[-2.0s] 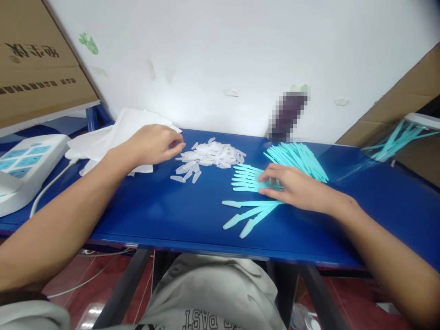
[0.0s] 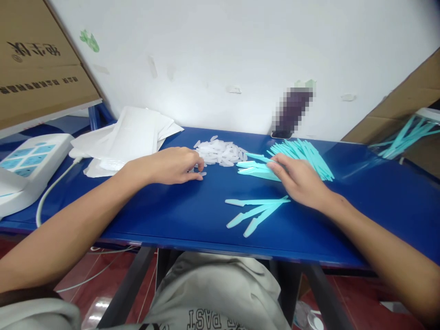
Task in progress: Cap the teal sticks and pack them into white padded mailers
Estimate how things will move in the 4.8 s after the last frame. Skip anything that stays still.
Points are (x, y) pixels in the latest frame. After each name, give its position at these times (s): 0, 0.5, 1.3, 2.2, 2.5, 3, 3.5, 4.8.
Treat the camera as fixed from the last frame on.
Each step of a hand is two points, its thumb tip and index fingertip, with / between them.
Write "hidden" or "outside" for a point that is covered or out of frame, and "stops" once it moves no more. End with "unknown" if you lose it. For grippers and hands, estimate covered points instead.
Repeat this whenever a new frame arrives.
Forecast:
translucent plastic cap: hidden (211, 160) (229, 164) (235, 169) (243, 171) (242, 178) stops
translucent plastic cap: hidden hidden hidden hidden hidden hidden (220, 170) (229, 165)
left hand: (202, 177)/(200, 175) (214, 164)/(213, 165) (231, 163)/(225, 162) (239, 172)/(232, 172) (237, 165)/(234, 167) (220, 171)/(226, 165) (217, 172)/(218, 175) (235, 167)/(229, 161)
right hand: (270, 164)/(272, 173) (270, 164)/(270, 171) (270, 164)/(269, 165) (266, 169)/(264, 168) (266, 171)/(266, 174) (268, 166)/(267, 172) stops

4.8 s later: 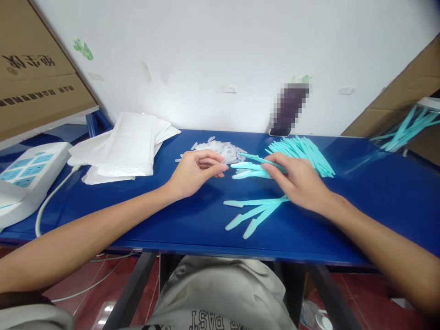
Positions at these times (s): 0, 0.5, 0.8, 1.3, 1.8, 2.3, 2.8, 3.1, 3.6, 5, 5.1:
bunch of teal sticks: (258, 166) (257, 166) (253, 171) (259, 165) (258, 169) (255, 173) (254, 174) (254, 174) (256, 173) (251, 192) (251, 192)
translucent plastic cap: (239, 176) (238, 177) (232, 182) hidden hidden hidden hidden hidden hidden hidden hidden
translucent plastic cap: (225, 166) (231, 166) (242, 172) hidden hidden hidden hidden hidden hidden hidden hidden
translucent plastic cap: hidden hidden hidden (219, 170) (221, 180) (216, 152) (232, 165) (232, 166) (225, 162) hidden hidden
left hand: (231, 168)/(226, 162) (234, 168)/(230, 168) (240, 174)/(236, 174) (217, 169)/(218, 167) (219, 181)/(213, 183) (222, 154)/(219, 155) (232, 169)/(234, 166) (232, 171)/(232, 164) (229, 167)/(226, 160) (229, 182)/(233, 177) (222, 174)/(224, 169)
right hand: (265, 166)/(264, 170) (264, 167)/(261, 169) (258, 171)/(254, 172) (266, 165)/(263, 168) (264, 167)/(264, 172) (262, 171)/(260, 175) (260, 174)/(257, 178) (261, 173)/(257, 176) (263, 171)/(259, 175) (265, 173)/(261, 176) (266, 173)/(261, 170)

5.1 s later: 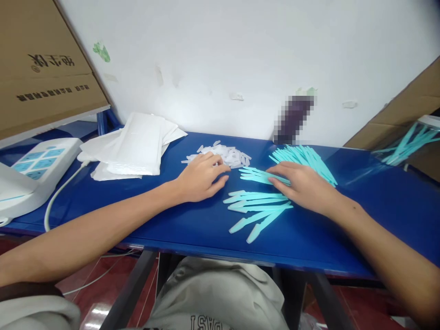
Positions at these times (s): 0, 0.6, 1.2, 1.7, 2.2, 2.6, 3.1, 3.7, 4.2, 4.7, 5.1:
bunch of teal sticks: (263, 177) (265, 177) (270, 176) (270, 177) (271, 177) (269, 162) (249, 163) (247, 167) (253, 164) (252, 168) (249, 174)
left hand: (228, 177)/(230, 173) (222, 175)/(227, 162) (222, 177)/(227, 166) (222, 176)/(226, 166) (223, 177)/(226, 167) (225, 165)/(227, 148) (241, 171)/(240, 179) (233, 169)/(228, 185) (234, 164)/(225, 183) (241, 171)/(231, 188) (241, 170)/(229, 192)
right hand: (270, 179)/(265, 175) (268, 178)/(266, 174) (272, 176)/(270, 178) (276, 175)/(273, 181) (271, 183)/(275, 185) (271, 171)/(278, 175) (251, 172)/(251, 176) (249, 176)/(247, 180) (257, 172)/(264, 177) (253, 175)/(260, 177) (251, 179)/(256, 181)

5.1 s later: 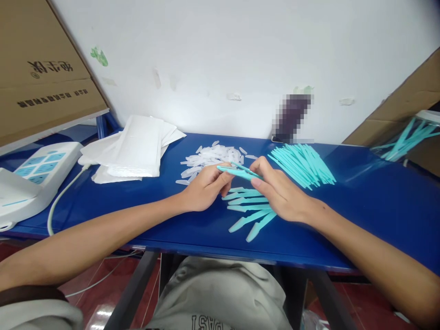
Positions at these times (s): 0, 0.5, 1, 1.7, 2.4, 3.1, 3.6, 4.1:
bunch of teal sticks: (246, 173) (245, 171) (246, 170) (244, 171) (256, 160) stops
translucent plastic cap: hidden hidden hidden hidden hidden hidden (224, 179) (229, 168)
left hand: (239, 170)/(228, 192) (238, 171)/(226, 197) (241, 173)/(227, 194) (239, 175)/(230, 193) (230, 175)/(221, 185) (225, 181)/(226, 182) (220, 179)/(225, 179) (230, 169)/(229, 174)
right hand: (249, 179)/(254, 180) (249, 177)/(253, 179) (252, 172)/(249, 175) (252, 173)/(247, 175) (263, 161)/(274, 172) (263, 162)/(274, 171) (262, 162)/(269, 172) (263, 160)/(269, 171)

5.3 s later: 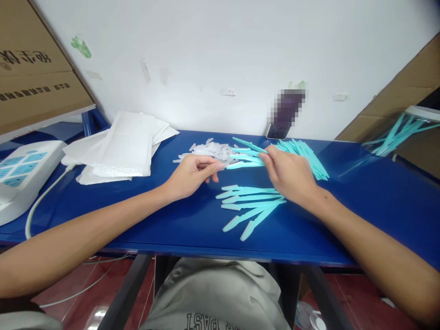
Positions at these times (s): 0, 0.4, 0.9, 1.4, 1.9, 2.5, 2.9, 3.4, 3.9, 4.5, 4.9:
bunch of teal sticks: (252, 157) (251, 157) (251, 157) (251, 156) (259, 150) (251, 159) (249, 161) (249, 163) (249, 161) (245, 167) (251, 163)
translucent plastic cap: (224, 167) (224, 166) (225, 168) (230, 169) (239, 156) (233, 171) (231, 174) (230, 175) (230, 175) (224, 180) (231, 176)
translucent plastic cap: hidden hidden hidden hidden hidden (209, 166) (217, 159) (222, 163) (219, 159) (231, 168) hidden
left hand: (226, 166)/(225, 173) (226, 167)/(225, 171) (225, 167)/(225, 174) (228, 170)/(226, 177) (208, 152)/(203, 164) (207, 168)/(208, 167) (217, 159)/(217, 161) (224, 168)/(220, 162) (223, 162)/(216, 156) (231, 173)/(226, 166) (215, 166)/(217, 162)
right hand: (261, 155)/(266, 165) (260, 156)/(265, 166) (260, 156)/(265, 165) (260, 157)/(264, 166) (265, 153)/(275, 162) (256, 159)/(259, 165) (254, 161)/(255, 164) (252, 163)/(253, 165) (255, 161)/(256, 163) (249, 165)/(251, 167) (256, 159)/(263, 172)

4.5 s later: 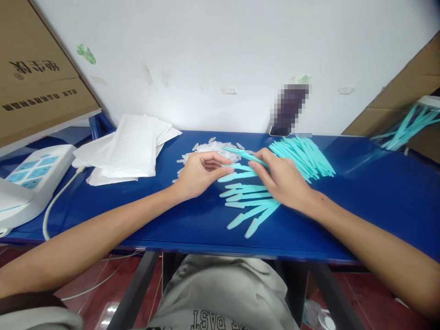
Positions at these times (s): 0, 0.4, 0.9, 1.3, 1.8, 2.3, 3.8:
translucent plastic cap: hidden hidden hidden (215, 157) (224, 157) (226, 161) hidden
left hand: (234, 171)/(229, 165) (218, 165)/(220, 161) (210, 171)/(211, 170) (217, 162)/(215, 161) (227, 157)/(223, 161) (238, 169)/(233, 170) (218, 165)/(220, 166)
right hand: (252, 163)/(254, 165) (258, 157)/(266, 170) (255, 160)/(261, 168) (253, 163)/(257, 169) (256, 163)/(264, 167) (246, 171)/(252, 174) (258, 160)/(261, 169)

